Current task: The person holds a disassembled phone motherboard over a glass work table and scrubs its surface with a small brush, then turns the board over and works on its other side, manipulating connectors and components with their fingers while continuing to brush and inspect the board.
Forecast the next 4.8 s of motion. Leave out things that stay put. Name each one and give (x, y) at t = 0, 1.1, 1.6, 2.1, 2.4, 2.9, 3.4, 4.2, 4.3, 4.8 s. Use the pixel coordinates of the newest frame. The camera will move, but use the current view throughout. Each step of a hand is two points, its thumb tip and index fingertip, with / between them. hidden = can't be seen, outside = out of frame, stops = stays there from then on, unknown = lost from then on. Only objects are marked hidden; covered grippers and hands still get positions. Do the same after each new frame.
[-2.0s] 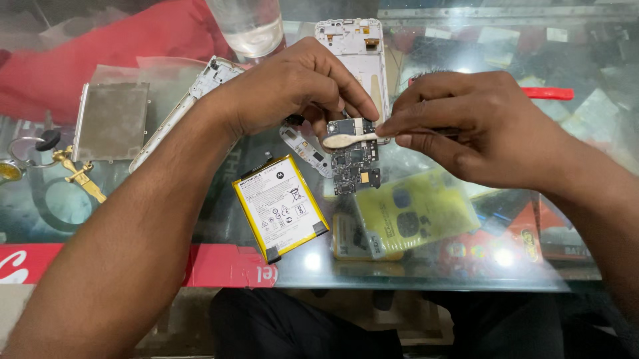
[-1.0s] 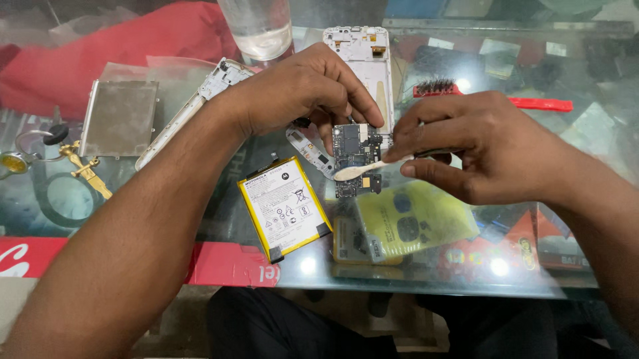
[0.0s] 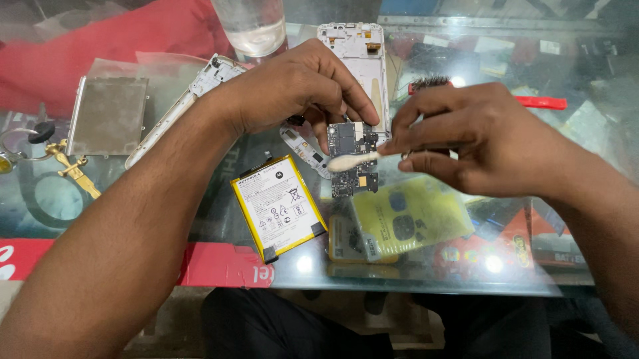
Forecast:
black phone motherboard: (352, 157) (296, 159) (363, 145) (412, 154) (396, 148) (424, 114) (419, 95) (402, 85) (400, 92) (388, 88)
white toothbrush with blue bristles: (381, 155) (314, 159) (381, 124) (430, 151) (423, 153) (465, 103) (454, 95) (437, 89) (435, 87) (426, 91)
left hand: (322, 119)/(357, 126) (275, 131)/(300, 137) (349, 116)/(370, 124) (409, 122)/(426, 130) (397, 123)/(414, 124) (420, 92)/(434, 90) (417, 72)/(430, 73) (402, 74)/(410, 67) (403, 79)/(410, 72) (393, 74)/(401, 67)
right hand: (397, 171)/(381, 156) (324, 168)/(312, 161) (393, 141)/(383, 130) (446, 156)/(436, 147) (444, 157)/(433, 147) (471, 115)/(466, 101) (468, 97)/(463, 85) (444, 97)/(439, 87) (442, 93)/(439, 81) (433, 94)/(429, 82)

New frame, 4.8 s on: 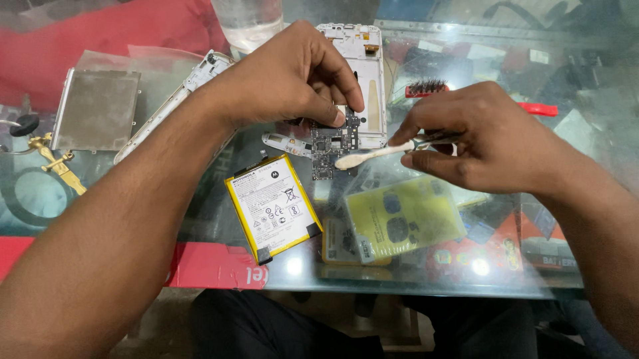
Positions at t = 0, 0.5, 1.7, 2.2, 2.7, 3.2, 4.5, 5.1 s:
black phone motherboard: (335, 143) (339, 133) (486, 201) (573, 215) (575, 216) (567, 219) (568, 245) (543, 285)
white toothbrush with blue bristles: (397, 149) (399, 147) (543, 217) outside outside outside outside (606, 286)
left hand: (343, 121)/(357, 108) (342, 112)/(355, 102) (499, 162)/(510, 167) (571, 221)/(595, 187) (595, 199)/(589, 193) (581, 195)/(580, 192) (592, 239)/(594, 223) (546, 264)/(556, 253)
right hand: (409, 155)/(402, 135) (408, 158)/(402, 142) (551, 221)/(546, 204) (594, 227)/(584, 208) (607, 215)/(590, 203) (620, 203)/(589, 197) (623, 232)/(597, 224) (613, 246)/(613, 224)

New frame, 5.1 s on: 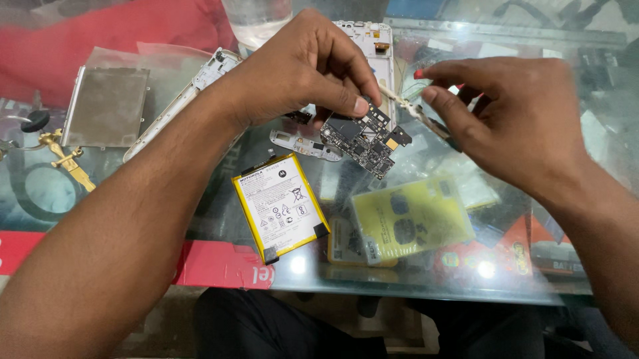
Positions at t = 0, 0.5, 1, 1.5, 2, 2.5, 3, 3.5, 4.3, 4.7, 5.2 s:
black phone motherboard: (365, 138) (344, 135) (401, 114) (448, 97) (475, 88) (446, 102) (411, 129) (404, 154) (430, 174) (445, 184) (450, 190)
small white plastic phone cover strip: (306, 146) (306, 146) (306, 146) (306, 146) (306, 146) (306, 146) (306, 146) (334, 142) (378, 136) (377, 116) (378, 122)
left hand: (361, 111)/(375, 102) (339, 94)/(355, 83) unknown
right hand: (427, 91)/(425, 67) (449, 124)/(428, 109) (516, 76)/(511, 42) (518, 23)/outside (518, 32)/(522, 10) (485, 46)/(488, 28) (447, 72)/(447, 56) (441, 96)/(443, 79) (448, 190)/(436, 162) (460, 194)/(453, 169) (488, 113)/(487, 101)

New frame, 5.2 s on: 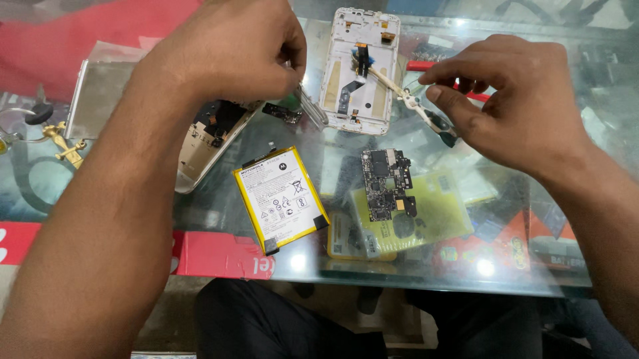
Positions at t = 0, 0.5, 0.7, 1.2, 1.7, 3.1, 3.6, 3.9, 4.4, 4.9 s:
black phone motherboard: (387, 183) (387, 183) (392, 196) (395, 186) (394, 185) (338, 200) (339, 206) (338, 211) (334, 220) (338, 225)
white toothbrush with blue bristles: (405, 97) (405, 97) (405, 97) (405, 97) (421, 106) (379, 211) (373, 224) (366, 227) (358, 256) (411, 215)
small white plastic phone cover strip: (313, 108) (314, 118) (311, 127) (305, 149) stops
left hand: (276, 80)/(289, 72) (320, 117)/(317, 93) (345, 140)/(341, 111) (357, 115)/(366, 104) (372, 163)/(379, 138) (321, 183)/(328, 163) (320, 187)/(326, 170) (320, 193)/(326, 175) (316, 201)/(321, 184) (321, 169)/(318, 147)
right hand: (430, 96)/(427, 81) (411, 136)/(412, 116) (398, 204)/(391, 164) (427, 129)/(426, 114) (432, 121)/(428, 89) (385, 205)/(375, 193) (382, 215)/(373, 206) (384, 225)/(373, 216) (380, 254)/(368, 249) (384, 268)/(373, 212)

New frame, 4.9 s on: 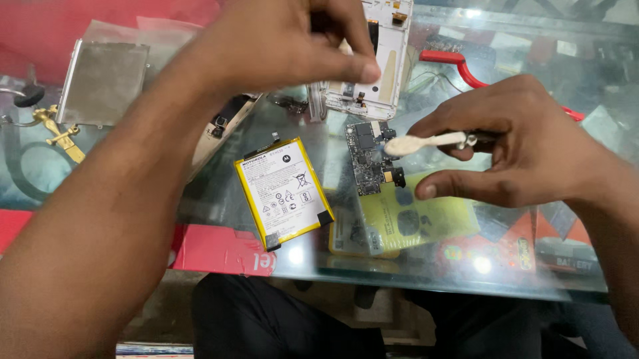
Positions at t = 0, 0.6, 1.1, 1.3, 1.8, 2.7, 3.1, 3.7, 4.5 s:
black phone motherboard: (373, 158) (368, 143) (384, 94) (381, 97) (376, 97) (368, 110) (367, 114) (381, 141) (382, 178)
white toothbrush with blue bristles: (454, 139) (429, 174) (469, 81) (468, 82) (469, 84) (463, 93) (463, 87) (466, 114) (450, 150)
left hand: (366, 83)/(361, 65) (365, 48)/(360, 35) (345, 122)/(368, 93) (346, 116)/(370, 84) (331, 111)/(362, 89) (330, 110)/(342, 96) (339, 113)/(353, 96) (375, 140)/(384, 112) (377, 176)/(366, 175)
right hand: (422, 197)/(410, 144) (412, 169)/(394, 140) (421, 94)/(418, 93) (421, 96)/(417, 95) (420, 104)/(408, 94) (414, 113)/(407, 116) (412, 107)/(404, 119) (425, 139)/(412, 126) (413, 168)/(410, 143)

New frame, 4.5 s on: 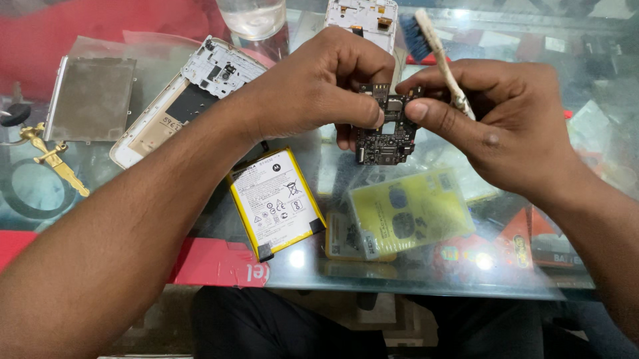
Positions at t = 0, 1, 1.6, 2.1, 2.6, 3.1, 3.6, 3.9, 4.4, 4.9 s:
black phone motherboard: (386, 125) (365, 110) (354, 114) (352, 113) (348, 114) (331, 124) (334, 134) (333, 142) (324, 152) (314, 152)
white toothbrush with blue bristles: (451, 85) (412, 96) (402, 97) (397, 97) (393, 98) (405, 72) (390, 121) (390, 121) hidden hidden
left hand: (382, 118)/(372, 119) (355, 95)/(366, 95) (339, 107)/(349, 106) (346, 100)/(353, 100) (335, 98)/(346, 101) (317, 107)/(324, 114) (321, 119)/(330, 123) (315, 125)/(330, 132) (307, 137)/(312, 148) (311, 138)/(298, 145)
right hand: (416, 110)/(412, 89) (382, 116)/(383, 109) (374, 116)/(378, 121) (370, 116)/(372, 115) (368, 111)/(370, 109) (418, 77)/(415, 59) (413, 99)/(414, 67) (378, 94)/(381, 67) (345, 169)/(333, 112) (327, 174)/(317, 116)

